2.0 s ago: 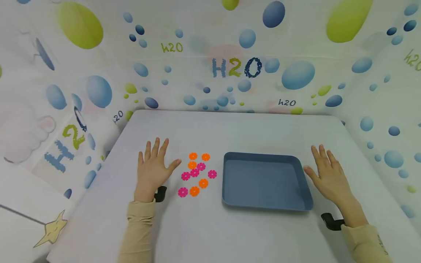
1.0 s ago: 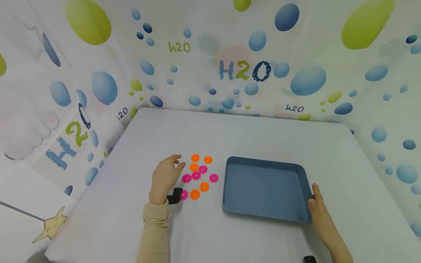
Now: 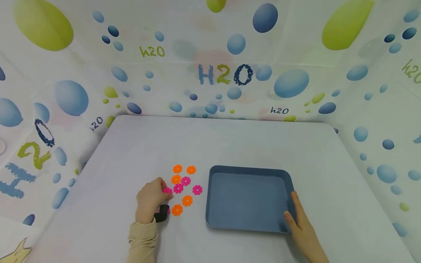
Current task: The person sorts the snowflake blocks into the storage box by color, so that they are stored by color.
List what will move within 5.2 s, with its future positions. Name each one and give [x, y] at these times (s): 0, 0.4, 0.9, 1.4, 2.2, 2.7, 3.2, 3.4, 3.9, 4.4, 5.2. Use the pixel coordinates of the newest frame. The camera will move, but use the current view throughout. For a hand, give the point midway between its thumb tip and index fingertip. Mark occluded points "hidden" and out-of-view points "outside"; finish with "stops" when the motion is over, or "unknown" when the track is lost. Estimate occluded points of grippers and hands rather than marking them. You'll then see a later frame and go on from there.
pink snowflake block: [168, 191] [174, 182] [232, 161] [275, 180] stops
pink snowflake block: [197, 190] [197, 190] [197, 190] [197, 190] [197, 190] [197, 190] [197, 190] [197, 190] [197, 190] [196, 190] [205, 165]
left hand: [163, 195] [174, 186] [230, 159] [271, 176] [270, 177] [265, 172] [211, 153] [196, 159] [193, 186] [193, 191] [203, 167]

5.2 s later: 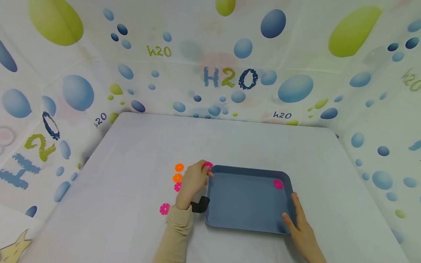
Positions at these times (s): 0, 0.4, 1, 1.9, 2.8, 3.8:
pink snowflake block: [208, 165] [240, 165] [269, 180] [268, 182] [264, 181] [264, 181]
left hand: [206, 166] [236, 163] [262, 182] [260, 184] [205, 158] [184, 179]

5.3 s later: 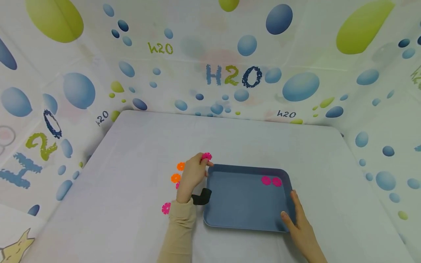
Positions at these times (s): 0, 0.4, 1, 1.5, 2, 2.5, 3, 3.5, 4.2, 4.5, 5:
pink snowflake block: [207, 157] [233, 159] [256, 175] [257, 178] stops
pink snowflake block: [178, 186] [178, 186] [178, 186] [178, 186] [178, 186] [178, 186] [178, 186] [178, 186] [180, 186] [177, 186] [189, 168]
left hand: [204, 160] [230, 161] [250, 179] [251, 182] [247, 180] [236, 162] [192, 160] [176, 172] [175, 185] [175, 188] [187, 167]

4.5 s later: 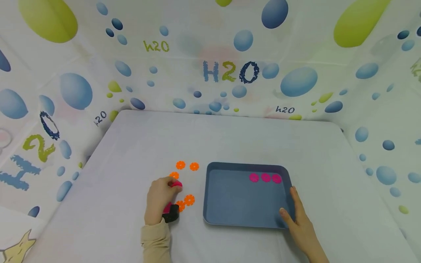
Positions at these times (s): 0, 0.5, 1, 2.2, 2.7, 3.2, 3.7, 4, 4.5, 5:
pink snowflake block: [176, 184] [188, 166] [219, 158] [242, 172] [242, 175] stops
left hand: [174, 187] [185, 165] [214, 156] [234, 171] [233, 174] [229, 176] [232, 168] [212, 168] [173, 184] [163, 204]

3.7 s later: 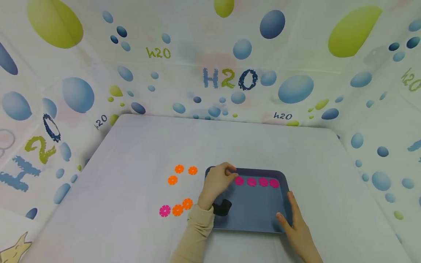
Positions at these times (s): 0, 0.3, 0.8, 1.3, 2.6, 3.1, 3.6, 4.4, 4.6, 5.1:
pink snowflake block: [164, 211] [164, 211] [164, 211] [165, 210] [177, 189] [199, 173] [226, 170] [229, 178] stops
left hand: [231, 172] [211, 171] [172, 187] [162, 207] [172, 185] [193, 170] [217, 165] [216, 171] [215, 172] [223, 166]

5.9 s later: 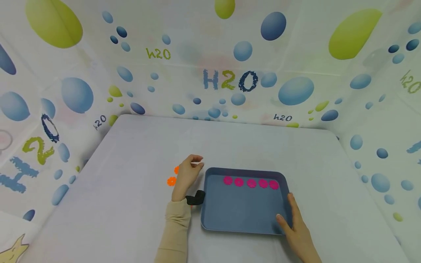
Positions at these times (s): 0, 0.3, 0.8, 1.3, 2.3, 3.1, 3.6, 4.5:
orange snowflake block: hidden hidden [193, 172] [192, 174] [233, 167] [274, 191] [276, 194] [276, 197]
left hand: [198, 161] [192, 165] [188, 169] [188, 176] [229, 164] [267, 187] [270, 190] [254, 176]

